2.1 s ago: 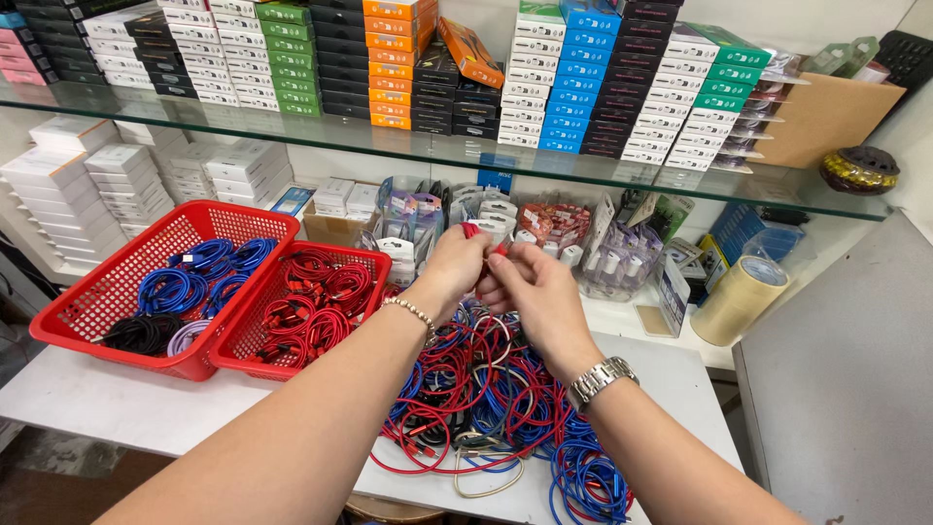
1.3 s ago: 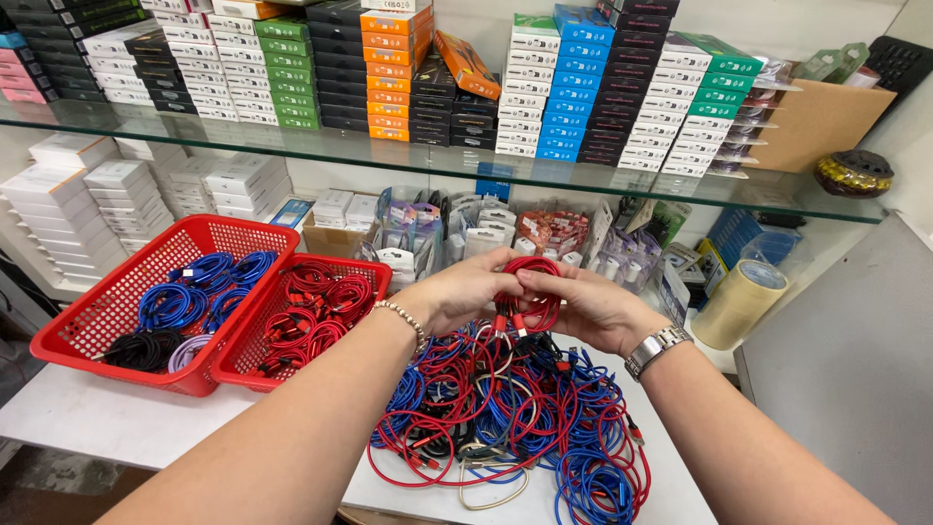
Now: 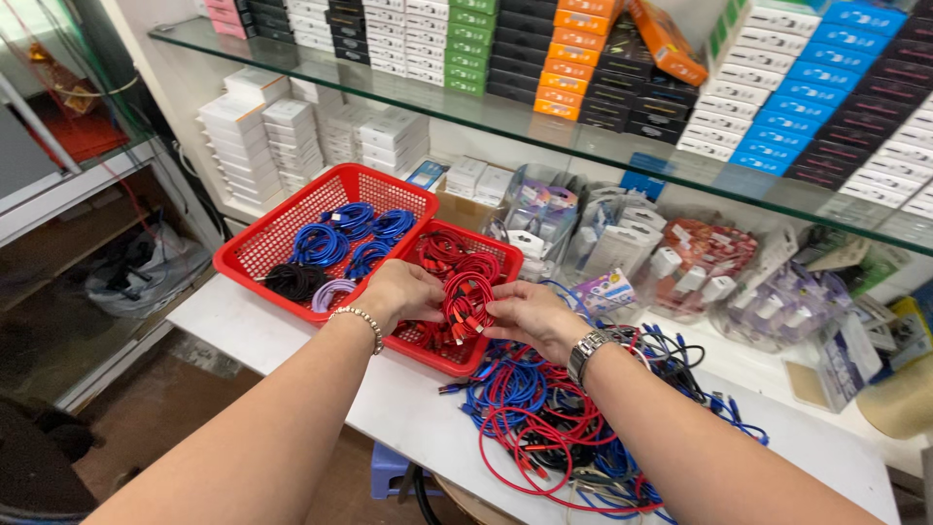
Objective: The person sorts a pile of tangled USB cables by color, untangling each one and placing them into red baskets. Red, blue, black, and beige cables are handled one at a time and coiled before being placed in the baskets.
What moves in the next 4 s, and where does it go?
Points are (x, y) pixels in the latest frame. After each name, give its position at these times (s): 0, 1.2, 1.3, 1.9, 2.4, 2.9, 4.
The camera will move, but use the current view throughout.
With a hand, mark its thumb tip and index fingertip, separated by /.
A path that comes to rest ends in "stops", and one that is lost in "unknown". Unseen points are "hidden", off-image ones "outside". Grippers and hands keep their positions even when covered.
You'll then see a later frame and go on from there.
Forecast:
red USB cable: (466, 302) (462, 322) (462, 322) (462, 322) (462, 322) (462, 322) hidden
red USB cable: hidden hidden hidden (595, 364) (678, 296) (690, 318) (736, 305)
left hand: (444, 294)/(446, 290) (459, 281)/(448, 281) (484, 281)/(477, 283) (577, 319)/(572, 335) (592, 386)/(585, 390) (651, 247)/(667, 261) (578, 205)/(602, 204)
right hand: (490, 305)/(488, 295) (464, 289)/(461, 290) (490, 289)/(486, 290) (616, 387)/(639, 386) (772, 249)/(763, 260) (817, 322)/(780, 330) (918, 372)/(931, 414)

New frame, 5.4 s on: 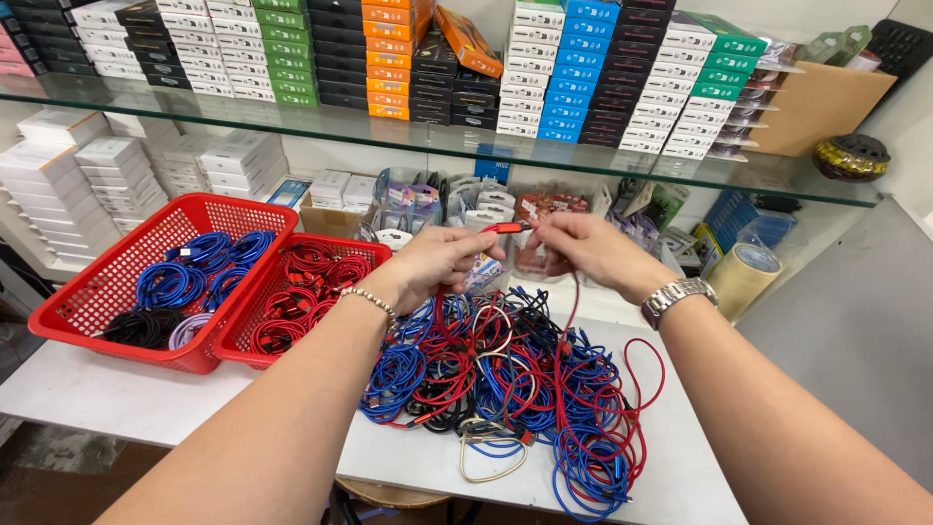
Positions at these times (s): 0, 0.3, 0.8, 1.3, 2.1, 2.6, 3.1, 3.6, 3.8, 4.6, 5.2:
red USB cable: (510, 230) (486, 205) (458, 234) (515, 254) (477, 265) (425, 179) (484, 283) (383, 204) (364, 182) (441, 188) (457, 240)
left hand: (490, 237)/(498, 259) (458, 186)/(483, 204) (477, 211)/(489, 224) (516, 207)/(527, 228) (476, 215)/(488, 246) (446, 169)/(454, 175) (493, 248)/(484, 270) (362, 181)/(362, 172) (383, 175)/(389, 177) (443, 145)/(460, 149) (452, 186)/(459, 211)
right hand: (541, 231)/(532, 247) (578, 234)/(578, 255) (479, 303)/(468, 324) (557, 219)/(552, 235) (532, 239)/(533, 253) (475, 299)/(462, 302) (567, 233)/(561, 233) (500, 298)/(492, 296) (470, 318)/(459, 307) (484, 291)/(476, 277) (503, 236)/(499, 250)

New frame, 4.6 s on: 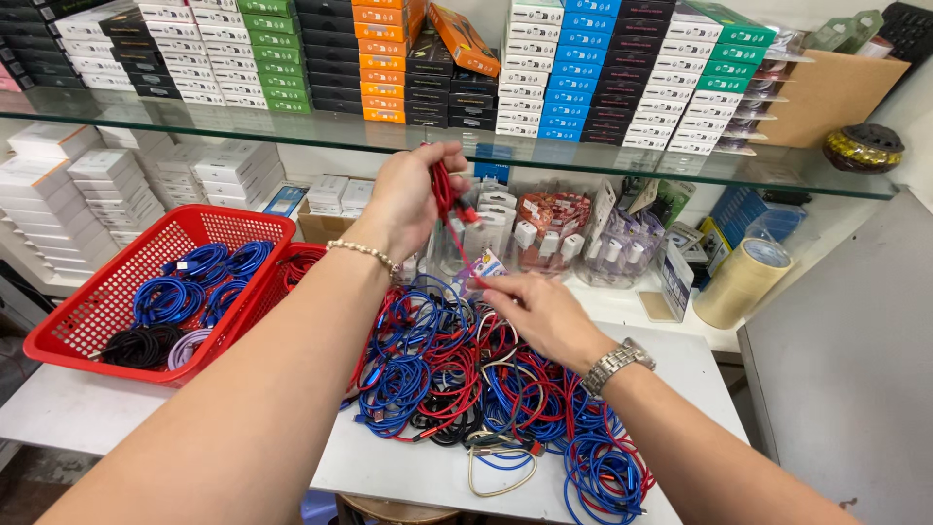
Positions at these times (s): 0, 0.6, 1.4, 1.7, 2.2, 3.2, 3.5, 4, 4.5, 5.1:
red USB cable: (443, 193) (462, 247) (430, 258) (428, 277) (460, 285) (290, 334) (287, 338) (273, 343) stops
left hand: (444, 148)/(462, 151) (455, 192)/(462, 218) (442, 236)/(447, 263) (444, 239)/(449, 265) (457, 282)/(462, 268) (264, 339)/(254, 331) (261, 333)/(250, 328) (334, 295)/(325, 288) (469, 287)/(463, 285) (497, 309)/(496, 315)
right hand: (491, 298)/(483, 284) (510, 240)/(505, 255) (441, 260)/(446, 253) (443, 264)/(431, 262) (464, 269)/(469, 269) (303, 323)/(304, 314) (299, 336)/(307, 317) (343, 299)/(343, 298) (490, 295)/(486, 296) (548, 317)/(547, 334)

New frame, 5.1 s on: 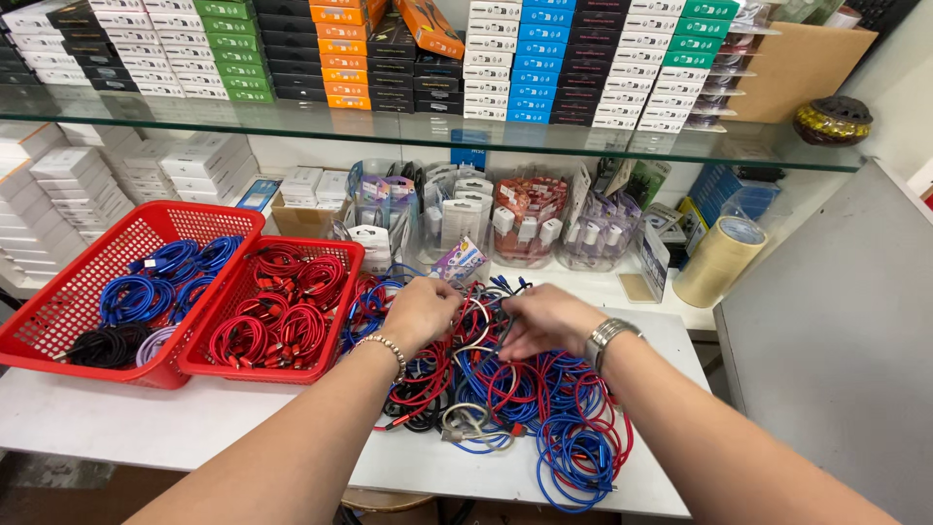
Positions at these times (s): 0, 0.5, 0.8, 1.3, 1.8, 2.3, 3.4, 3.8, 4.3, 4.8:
red USB cable: hidden hidden (446, 351) (475, 247) (465, 259) (446, 259) (519, 239) (524, 251) (474, 247) (474, 247)
blue USB cable: hidden hidden hidden hidden hidden hidden hidden hidden (470, 305) (503, 251)
left hand: (458, 298)/(458, 303) (447, 364)/(431, 364) (443, 351)/(427, 348) (459, 302)/(463, 295) (413, 259)/(425, 264) (384, 323)/(376, 335) (457, 307)/(450, 296) (455, 346)/(451, 336) (430, 350)/(429, 334) (445, 332)/(446, 312)
right hand: (508, 303)/(509, 319) (551, 313)/(555, 309) (522, 323)/(535, 295) (499, 207)/(488, 224) (521, 201)/(510, 196) (472, 243)/(454, 258) (614, 150)/(599, 154) (546, 262)/(540, 254) (501, 280)/(496, 288) (544, 199)/(523, 219)

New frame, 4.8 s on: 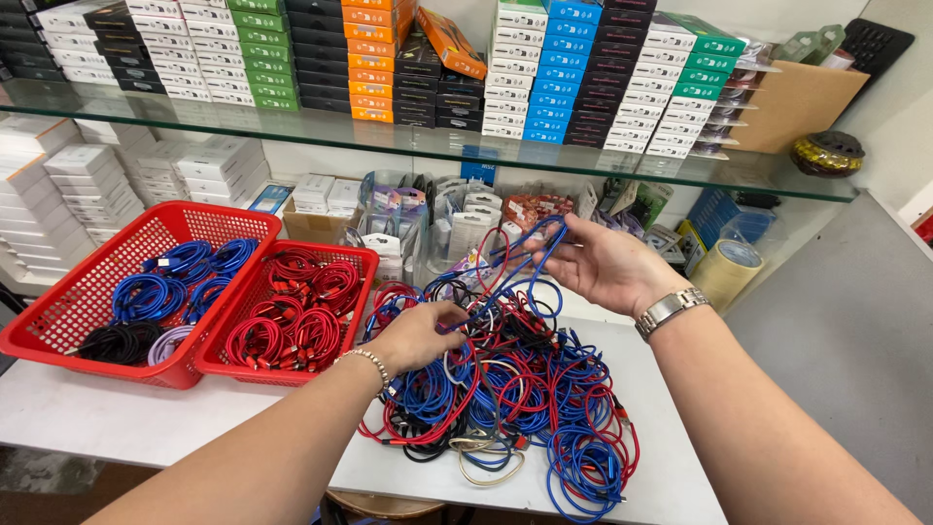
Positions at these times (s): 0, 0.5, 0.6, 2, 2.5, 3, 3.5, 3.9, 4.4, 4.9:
blue USB cable: (525, 262) (514, 282) (512, 283) (477, 211) (478, 229) (560, 262) (467, 254) (462, 266) (486, 245) (473, 254)
left hand: (463, 339)/(464, 319) (408, 253)/(403, 246) (411, 251)/(406, 243) (480, 188)/(495, 217) (493, 298)/(483, 272) (491, 223)/(499, 266) (441, 238)/(457, 243) (445, 230)/(458, 249) (379, 244)/(383, 254) (452, 227)/(462, 248)
right hand: (569, 214)/(548, 232) (636, 299)/(632, 317) (625, 315)/(626, 333) (474, 296)/(464, 294) (544, 160)/(524, 175) (542, 193)/(539, 200) (492, 277)/(499, 278) (459, 306)/(451, 334) (585, 218)/(573, 235) (487, 259)/(475, 269)

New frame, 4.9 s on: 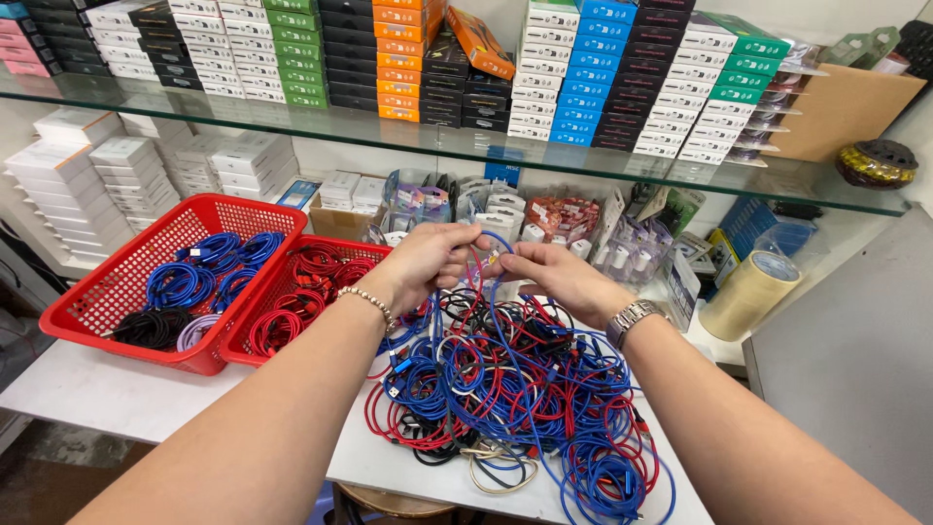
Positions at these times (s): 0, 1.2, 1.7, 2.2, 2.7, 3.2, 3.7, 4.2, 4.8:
blue USB cable: (493, 255) (474, 244) (513, 230) (507, 236) (481, 244) (486, 252) (496, 244) (492, 215) (481, 241)
left hand: (473, 227)/(481, 249) (482, 232)/(489, 243) (419, 218)/(425, 228) (393, 215)/(407, 221) (464, 222)/(478, 236) (453, 225)/(474, 240) (391, 209)/(414, 219) (472, 229)/(474, 256) (461, 258)/(475, 284)
right hand: (506, 261)/(494, 271) (489, 293)/(479, 309) (609, 229)/(600, 245) (630, 255)/(613, 255) (528, 269)/(516, 270) (532, 250)/(526, 218) (568, 273)/(560, 284) (540, 213)/(526, 224) (541, 223)/(535, 232)

